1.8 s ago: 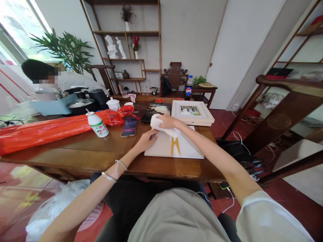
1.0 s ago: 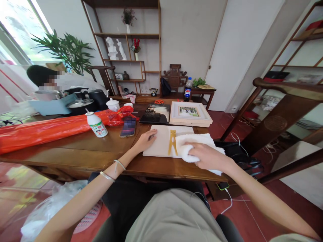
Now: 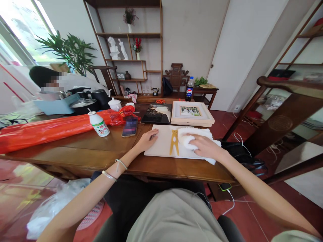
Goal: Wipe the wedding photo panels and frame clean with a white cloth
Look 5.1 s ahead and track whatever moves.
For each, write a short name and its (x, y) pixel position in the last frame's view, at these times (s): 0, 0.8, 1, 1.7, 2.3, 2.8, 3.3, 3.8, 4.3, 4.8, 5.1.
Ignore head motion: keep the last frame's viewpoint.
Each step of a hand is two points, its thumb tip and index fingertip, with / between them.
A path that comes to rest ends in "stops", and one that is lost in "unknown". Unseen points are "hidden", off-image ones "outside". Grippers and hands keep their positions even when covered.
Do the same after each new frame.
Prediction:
white cloth: (197, 141) (196, 146) (191, 134) (179, 140) (174, 145) (171, 139) (171, 141) (164, 128) (193, 130) (197, 144) (193, 133)
right hand: (197, 148)/(189, 147) (197, 153)/(190, 153) (188, 137)/(184, 137) (178, 146)/(170, 145) (172, 162)/(168, 159) (161, 148)/(160, 147) (168, 149)/(163, 145) (162, 128)/(159, 127) (190, 130)/(187, 128) (200, 147)/(191, 147) (192, 138)/(187, 138)

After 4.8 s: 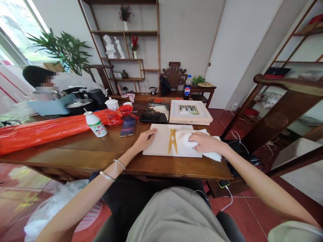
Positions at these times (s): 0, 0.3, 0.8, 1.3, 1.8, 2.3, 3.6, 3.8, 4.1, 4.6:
white cloth: (196, 142) (191, 131) (196, 146) (192, 138) (187, 132) (176, 144) (167, 141) (165, 148) (169, 134) (163, 125)
right hand: (198, 146)/(190, 145) (190, 137)/(186, 136) (200, 154)/(193, 154) (185, 144)/(184, 144) (177, 133)/(177, 133) (174, 156)/(167, 156) (155, 152)/(153, 149) (155, 161)/(152, 159) (167, 137)/(160, 132) (162, 124)/(158, 122)

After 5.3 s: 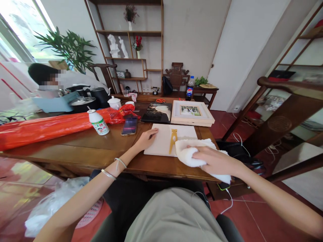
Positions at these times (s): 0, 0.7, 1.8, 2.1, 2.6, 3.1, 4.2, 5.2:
white cloth: (199, 155) (195, 142) (183, 130) (185, 135) (187, 133) (187, 140) (197, 139) (195, 139)
right hand: (204, 162)/(194, 163) (192, 146)/(186, 146) (183, 139)/(178, 136) (185, 145)/(179, 142) (180, 139)/(177, 137) (185, 150)/(181, 150) (198, 142)/(194, 143) (197, 148)/(189, 150)

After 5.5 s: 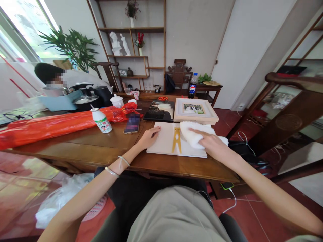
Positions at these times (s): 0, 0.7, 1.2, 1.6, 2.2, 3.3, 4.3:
white cloth: (201, 136) (198, 137) (199, 136) (199, 137) (203, 150) (184, 127) (171, 136)
left hand: (159, 133)/(163, 130) (159, 133)/(163, 130) (159, 133)/(163, 130) (159, 133)/(163, 131) (159, 133)/(163, 131) (159, 133)/(163, 130) (155, 127)/(159, 124)
right hand: (207, 145)/(199, 149) (196, 149)/(192, 149) (193, 144)/(193, 146) (193, 145)/(197, 146) (202, 157)/(196, 160) (175, 126)/(178, 127) (163, 145)/(160, 145)

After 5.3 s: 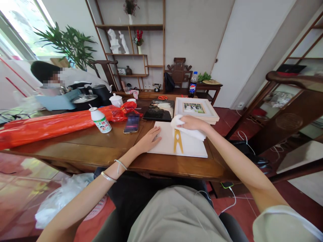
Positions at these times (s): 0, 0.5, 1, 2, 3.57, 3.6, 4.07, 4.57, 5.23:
white cloth: (187, 126) (195, 132) (193, 129) (231, 120) (209, 140) stops
white wedding photo panel with gold stand: (178, 139) (177, 139) (178, 138) (195, 121) (150, 133) (150, 133) (149, 112) (147, 102) (155, 99)
dark wedding photo panel: (159, 110) (159, 110) (159, 110) (159, 110) (159, 110) (159, 110) (159, 110) (159, 110) (152, 112)
left hand: (161, 138)/(162, 130) (156, 131)/(156, 133) unknown
right hand: (177, 126)/(180, 126) (191, 135)/(187, 136) (188, 136)/(184, 135) (211, 117)/(213, 115) (189, 137)/(185, 134) (185, 137)/(181, 136) (164, 121)/(162, 119) (152, 108)/(154, 106) (158, 104)/(160, 102)

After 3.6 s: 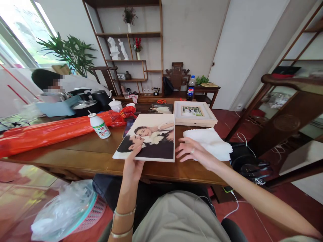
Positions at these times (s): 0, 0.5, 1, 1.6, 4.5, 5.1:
white wedding photo panel with gold stand: (149, 137) (147, 117) (145, 107) (153, 104) hidden (159, 113)
dark wedding photo panel: (159, 109) (159, 109) (159, 109) (150, 117) (146, 160) (147, 158)
left hand: (141, 146)/(140, 139) (144, 121)/(139, 116) (144, 109)/(141, 105) (156, 115)/(152, 116) (133, 153)/(134, 147) (134, 151)/(134, 146)
right hand: (183, 141)/(179, 140) (162, 125)/(160, 123) (150, 113)/(152, 110) (156, 108)/(158, 107) unknown

